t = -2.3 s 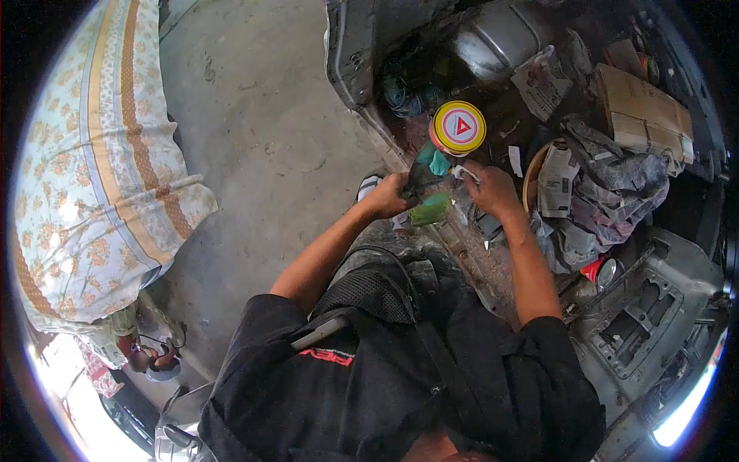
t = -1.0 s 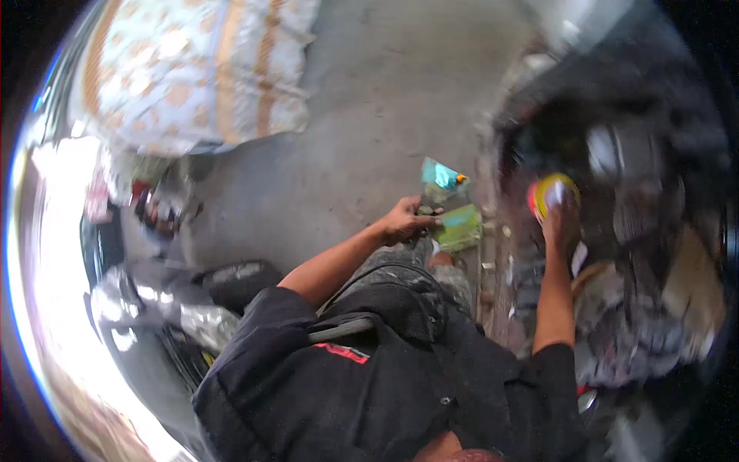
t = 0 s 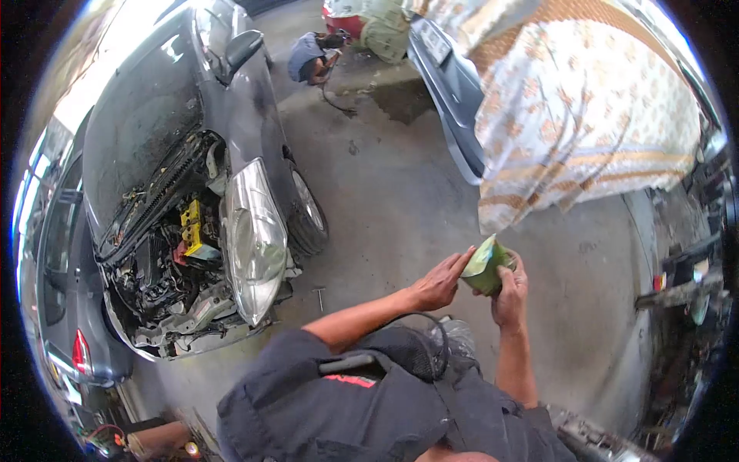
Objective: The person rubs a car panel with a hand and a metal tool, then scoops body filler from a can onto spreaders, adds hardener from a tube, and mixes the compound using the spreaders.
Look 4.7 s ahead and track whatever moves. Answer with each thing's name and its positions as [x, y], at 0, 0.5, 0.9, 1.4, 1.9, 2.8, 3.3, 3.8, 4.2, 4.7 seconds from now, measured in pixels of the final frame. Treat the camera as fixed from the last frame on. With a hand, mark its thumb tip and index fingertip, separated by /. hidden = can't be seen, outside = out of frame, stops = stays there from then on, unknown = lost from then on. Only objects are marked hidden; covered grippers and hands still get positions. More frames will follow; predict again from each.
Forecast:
metal putty knife with dark handle: [478, 259] [348, 87] [313, 28] [301, 18] [298, 6] [275, 17] [274, 13] [286, 14] [285, 14] [294, 13]
green-stained rectangular spreader: [490, 271] [351, 55] [334, 15] [305, 9] [299, 2] [274, 10] [276, 9] [284, 10] [285, 11] [295, 11]
left hand: [454, 282]/[474, 247] [354, 95]/[361, 104] [317, 32]/[324, 30] [310, 18]/[311, 18] [298, 7]/[300, 9] [276, 16]/[278, 17] [276, 13]/[279, 13] [285, 16]/[288, 14] [283, 14]/[283, 17] [291, 17]/[292, 12]
right hand: [502, 264]/[497, 250] [377, 56]/[355, 47] [345, 18]/[334, 14] [311, 9]/[302, 8] [308, 1]/[300, 0] [279, 8]/[275, 9] [279, 9]/[276, 8] [285, 11]/[284, 10] [287, 11]/[283, 10] [295, 9]/[296, 10]

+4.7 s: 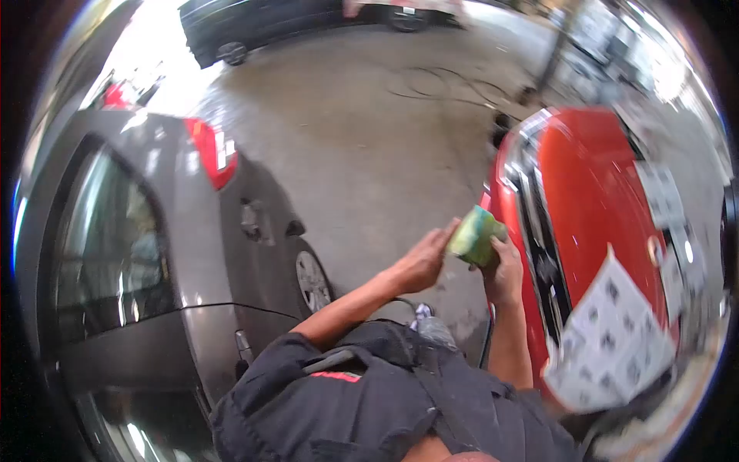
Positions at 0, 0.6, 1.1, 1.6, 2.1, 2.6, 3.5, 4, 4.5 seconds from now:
metal putty knife with dark handle: [464, 233] [381, 100] [335, 47] [297, 39] [271, 32] [261, 48] [230, 43] [212, 50] [192, 60]
green-stained rectangular spreader: [480, 239] [385, 87] [350, 44] [305, 29] [284, 28] [268, 27] [232, 37] [213, 47] [193, 55]
left hand: [441, 251]/[454, 218] [382, 103]/[382, 113] [347, 55]/[347, 51] [306, 40]/[305, 41] [272, 34]/[274, 36] [259, 53]/[261, 51] [233, 42]/[234, 43] [213, 49]/[214, 50] [195, 58]/[195, 59]
right hand: [493, 240]/[486, 223] [401, 89]/[386, 85] [359, 46]/[349, 39] [308, 29]/[301, 27] [287, 29]/[281, 28] [270, 25]/[267, 26] [235, 38]/[231, 37] [218, 45]/[213, 46] [195, 54]/[192, 54]

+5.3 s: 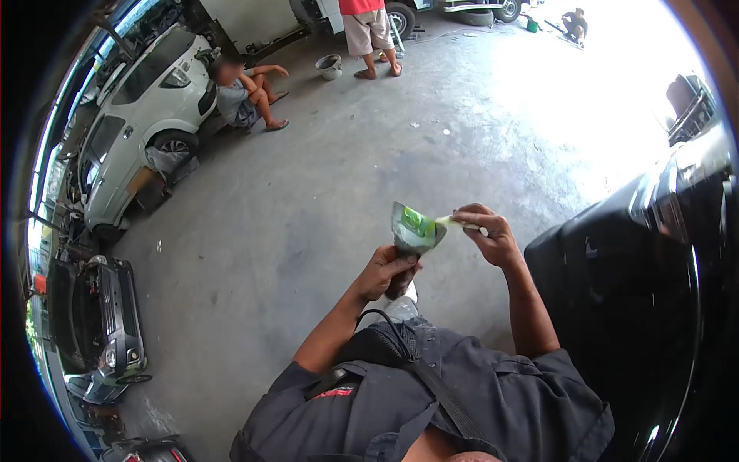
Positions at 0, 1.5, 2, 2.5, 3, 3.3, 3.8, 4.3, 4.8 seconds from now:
metal putty knife with dark handle: [413, 232] outside outside outside outside outside [428, 12] [452, 29] [452, 34]
green-stained rectangular spreader: [454, 222] outside outside outside outside outside [428, 10] [448, 30] [446, 33]
left hand: [415, 258]/[416, 266] [453, 4]/[454, 4] outside outside outside outside [433, 9]/[432, 11] [451, 27]/[453, 28] [450, 31]/[452, 32]
right hand: [469, 228]/[456, 218] outside outside outside outside outside [421, 6]/[421, 12] [385, 43]/[386, 46] [387, 43]/[387, 43]

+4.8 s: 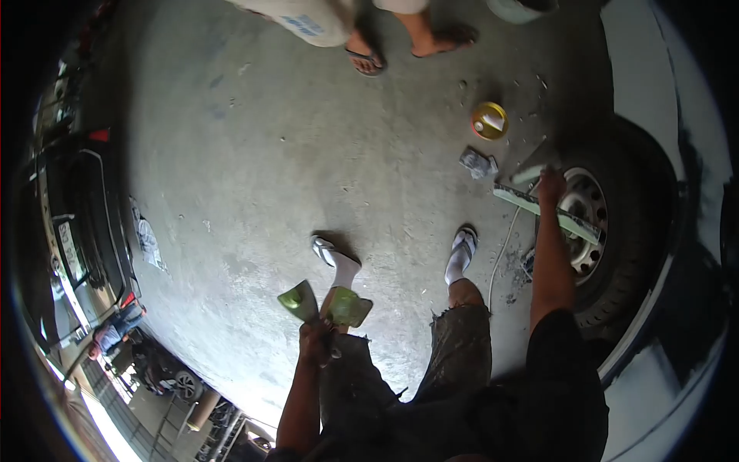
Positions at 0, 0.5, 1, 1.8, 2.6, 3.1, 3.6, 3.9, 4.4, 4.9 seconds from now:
metal putty knife with dark handle: [301, 303] [152, 280] [53, 260] [40, 157] hidden hidden hidden hidden hidden hidden
green-stained rectangular spreader: [348, 307] [185, 311] [48, 238] hidden hidden hidden hidden hidden hidden hidden
long tapered metal blade: [535, 165] [172, 287] [67, 270] [49, 138] hidden hidden hidden hidden hidden hidden
left hand: [321, 318]/[325, 319] [170, 308]/[170, 295] [49, 258]/[54, 239] unknown
right hand: [542, 169]/[545, 170] [194, 284]/[197, 276] [67, 250]/[73, 248] unknown

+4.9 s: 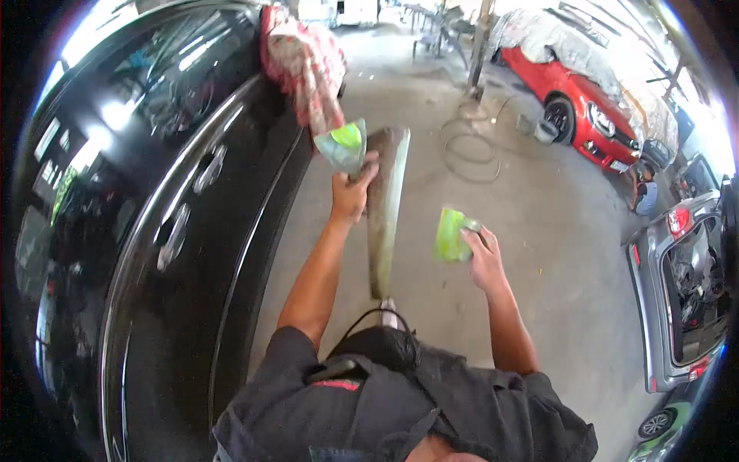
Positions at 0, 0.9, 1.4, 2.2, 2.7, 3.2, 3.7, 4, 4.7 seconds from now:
metal putty knife with dark handle: [345, 150] [414, 57] [405, 34] [395, 13] [390, 11] [383, 8] [378, 7] [380, 5] outside
green-stained rectangular spreader: [455, 234] [423, 48] [414, 16] [410, 13] [397, 8] [387, 5] outside [382, 2] [405, 5]
long tapered metal blade: [385, 208] [406, 73] [400, 43] [393, 19] [390, 15] [382, 10] [374, 11] [376, 7] [395, 2]
left hand: [373, 170]/[372, 159] [405, 63]/[409, 58] [402, 39]/[405, 39] [396, 17]/[396, 16] [390, 12]/[390, 12] [381, 10]/[382, 8] [375, 9]/[376, 9] [379, 7]/[379, 6] [396, 1]/[397, 1]
right hand: [462, 231]/[454, 230] [425, 47]/[424, 46] [419, 20]/[415, 15] [412, 14]/[411, 13] [400, 7]/[399, 8] [388, 5]/[387, 5] outside [385, 4]/[381, 1] [406, 4]/[406, 5]

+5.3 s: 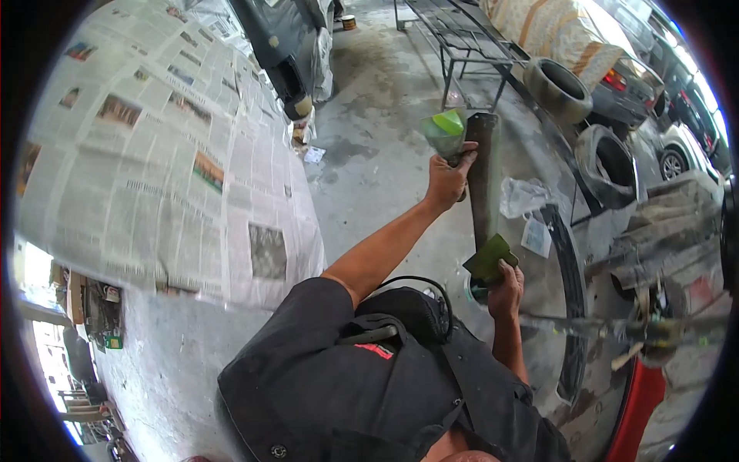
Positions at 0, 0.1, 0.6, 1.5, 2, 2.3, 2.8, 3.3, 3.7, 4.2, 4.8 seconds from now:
metal putty knife with dark handle: [446, 135] [423, 107] [377, 45] [387, 22] [368, 20] [383, 17] [416, 1] [451, 20] [443, 20] [376, 12] outside
green-stained rectangular spreader: [491, 259] [480, 222] [464, 81] outside [377, 4] [395, 3] [460, 10] [469, 28] [459, 27] [396, 17] outside
long tapered metal blade: [484, 191] [465, 156] [416, 61] [388, 43] [382, 27] [392, 25] [432, 16] [463, 34] [454, 36] [405, 27] outside
left hand: [474, 155]/[476, 149] [453, 119]/[453, 113] [396, 48]/[397, 46] [382, 28]/[381, 23] [380, 22]/[380, 24] [389, 22]/[389, 22] [425, 10]/[426, 9] [459, 25]/[461, 28] [452, 25]/[452, 29] [388, 14]/[388, 17] outside
right hand: [502, 263]/[497, 254] [496, 221]/[489, 215] [472, 80]/[467, 78] outside [388, 8]/[377, 4] [402, 9]/[392, 1] [461, 10]/[458, 10] [469, 28]/[468, 29] [458, 28]/[459, 29] [450, 27]/[448, 29] [422, 20]/[422, 21]

